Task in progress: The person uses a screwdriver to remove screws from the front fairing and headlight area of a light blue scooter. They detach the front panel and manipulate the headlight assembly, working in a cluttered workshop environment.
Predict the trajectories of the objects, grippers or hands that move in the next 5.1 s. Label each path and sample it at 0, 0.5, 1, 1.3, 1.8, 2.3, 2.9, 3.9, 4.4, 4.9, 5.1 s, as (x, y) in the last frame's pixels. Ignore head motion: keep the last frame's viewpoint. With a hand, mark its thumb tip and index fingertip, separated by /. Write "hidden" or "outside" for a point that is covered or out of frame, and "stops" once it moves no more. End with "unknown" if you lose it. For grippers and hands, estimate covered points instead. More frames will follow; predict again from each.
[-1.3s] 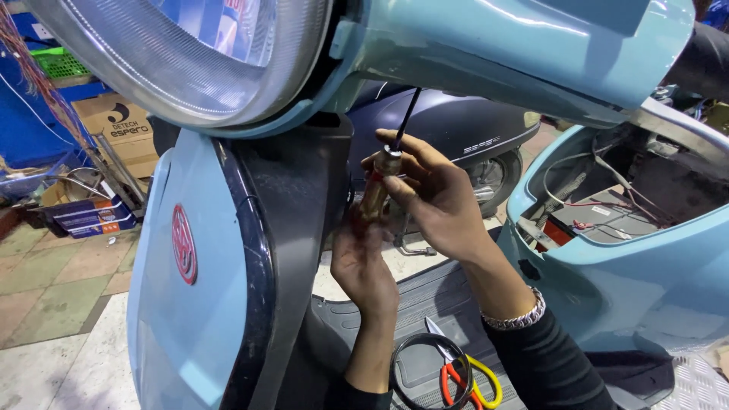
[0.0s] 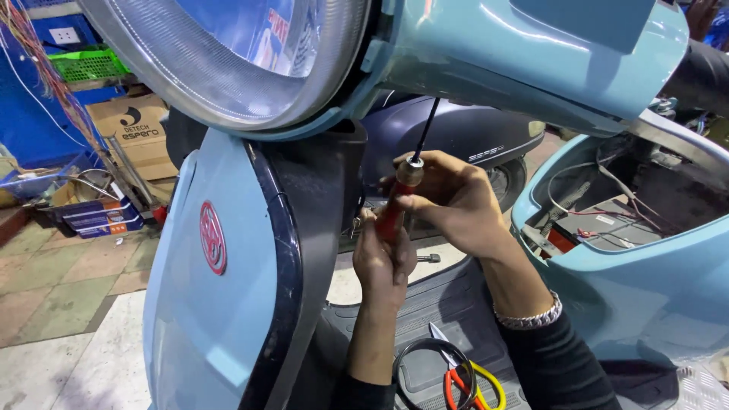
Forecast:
red-handled screwdriver: (409, 174) (404, 171) (405, 177) (404, 174) (411, 185) (411, 180) (402, 209) (398, 369) (394, 391) outside hidden
left hand: (359, 216)/(390, 213) (357, 213)/(385, 233) (360, 217)/(389, 215) (373, 231)/(376, 217) (391, 236)/(384, 215) (399, 223)/(397, 208) (399, 248)/(400, 234) (388, 373)/(398, 384) unknown
right hand: (389, 205)/(390, 162) (385, 202)/(380, 157) (382, 207)/(383, 176) (384, 176)/(404, 147) (411, 119)/(425, 120) (417, 114)/(434, 101) (422, 128)/(432, 112) (410, 349)/(405, 351) outside (366, 397)/outside outside

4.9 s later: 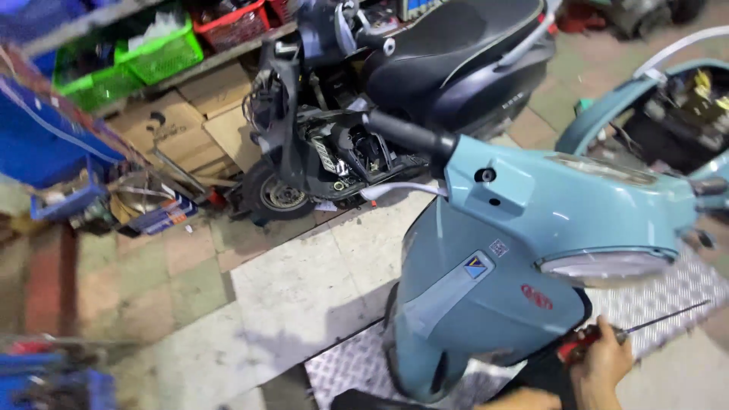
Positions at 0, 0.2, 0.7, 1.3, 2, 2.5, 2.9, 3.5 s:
red-handled screwdriver: (615, 336) (606, 367) (444, 281) (343, 229) (355, 164) (351, 149) (367, 152) (382, 208)
light blue scooter handlebar with headlight: (587, 216) (587, 216) (587, 216) (580, 210) (526, 251) (522, 256) (522, 234) (546, 232)
left hand: outside (513, 386)/(517, 372) (358, 173)/(360, 170) (367, 155)/(367, 172) (452, 76)/(448, 90) (461, 78)/(462, 87) (438, 77)/(425, 83) (401, 143)/(386, 147)
right hand: (599, 319)/(603, 329) (595, 343)/(591, 353) (435, 265)/(425, 272) (358, 216)/(352, 219) (353, 152)/(354, 166) (352, 138)/(345, 147) (366, 142)/(356, 148) (380, 192)/(366, 205)

